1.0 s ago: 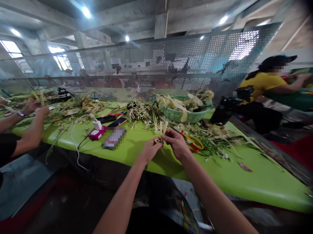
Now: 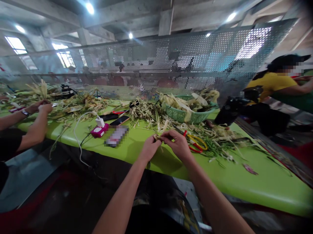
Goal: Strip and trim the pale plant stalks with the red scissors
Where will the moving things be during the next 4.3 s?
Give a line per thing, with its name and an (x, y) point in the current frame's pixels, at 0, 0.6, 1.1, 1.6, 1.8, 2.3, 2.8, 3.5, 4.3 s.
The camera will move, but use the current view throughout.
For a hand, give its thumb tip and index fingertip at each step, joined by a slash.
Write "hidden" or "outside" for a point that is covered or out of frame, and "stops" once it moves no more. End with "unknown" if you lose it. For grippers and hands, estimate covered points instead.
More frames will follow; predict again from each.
left hand: (161, 140)/(160, 142) (161, 142)/(161, 144) (161, 144)/(161, 145) (164, 142)/(161, 143) (163, 139)/(162, 142) (158, 125)/(158, 127) (162, 129)/(162, 129) (158, 129)/(158, 133) (164, 137)/(165, 142)

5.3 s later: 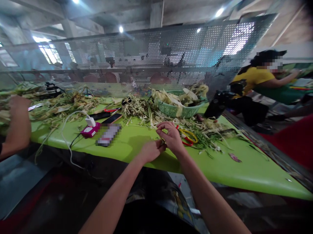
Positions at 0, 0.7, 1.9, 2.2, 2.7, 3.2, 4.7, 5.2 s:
pale plant stalk with splayed strips: (161, 139) (150, 133) (149, 130) (147, 131) (144, 132) (152, 131) (151, 129) (149, 131)
left hand: (167, 146)/(163, 149) (151, 130)/(152, 136) (149, 129)/(152, 126) (146, 129)/(149, 129) (144, 128)/(146, 130) (150, 129)/(153, 131) (151, 130)/(152, 131) (148, 129)/(147, 131)
right hand: (157, 130)/(158, 132) (158, 130)/(158, 135) (153, 137)/(153, 137) (152, 136)/(151, 135) (153, 136)/(152, 137) (155, 130)/(156, 132) (159, 126)/(160, 124) (153, 132)/(153, 134)

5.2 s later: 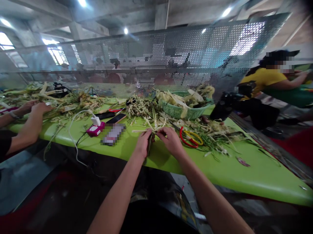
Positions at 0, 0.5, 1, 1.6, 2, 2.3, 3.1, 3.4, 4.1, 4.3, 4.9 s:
right hand: (157, 133)/(158, 135) (158, 131)/(160, 134) (159, 130)/(157, 130) (161, 129)/(161, 132) (156, 135)/(157, 134) (154, 138)/(151, 134) (157, 138)/(152, 135) (157, 134)/(157, 135) (160, 131)/(159, 135) (160, 131)/(159, 133) (159, 132)/(165, 132)

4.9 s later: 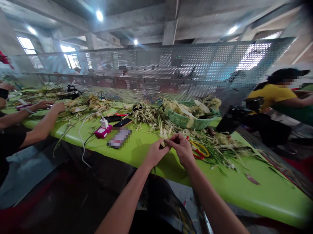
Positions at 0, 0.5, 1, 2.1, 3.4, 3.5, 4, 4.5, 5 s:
pale plant stalk with splayed strips: (164, 140) (163, 137) (163, 138) (163, 143) (163, 143) (160, 143) (157, 138) (157, 137) (157, 143)
left hand: (170, 147)/(169, 146) (164, 143)/(163, 145) (165, 145)/(163, 145) (169, 147)/(166, 148) (169, 146)/(168, 150) (169, 146)/(167, 151) (157, 134)/(157, 136) (158, 134)/(156, 135) (158, 135)/(159, 137)
right hand: (166, 139)/(172, 140) (172, 136)/(173, 136) (172, 136)/(172, 137) (167, 141)/(167, 144) (169, 146)/(163, 141) (167, 147)/(161, 143) (156, 148)/(153, 146) (157, 143)/(156, 143) (164, 150)/(164, 153)

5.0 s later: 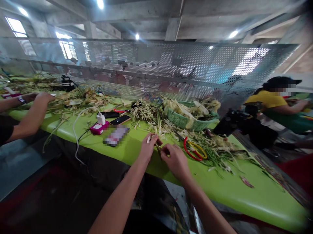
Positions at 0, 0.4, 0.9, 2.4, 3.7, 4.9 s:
pale plant stalk with splayed strips: (156, 142) (158, 137) (156, 139) (170, 146) (161, 137) (162, 139)
left hand: (158, 135)/(158, 137) (158, 135)/(157, 139) (157, 134)/(157, 138) (172, 152)/(170, 157) (160, 136)/(157, 135) (164, 139)/(164, 139)
right hand: (163, 151)/(162, 153) (163, 141)/(162, 138) (165, 139)/(166, 141) (166, 137)/(167, 138) (165, 138)/(169, 137) (168, 137)/(166, 140)

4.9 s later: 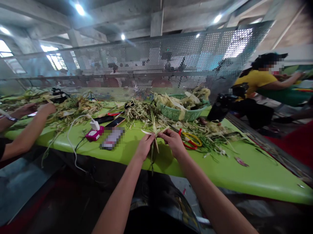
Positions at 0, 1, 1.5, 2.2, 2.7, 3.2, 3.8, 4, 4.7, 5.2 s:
right hand: (159, 132)/(159, 135) (161, 131)/(163, 133) (165, 126)/(166, 125) (157, 135)/(159, 137) (156, 134)/(155, 135) (157, 133)/(159, 136) (158, 132)/(159, 133) (159, 133)/(159, 133) (154, 137)/(157, 136) (155, 136)/(157, 135)

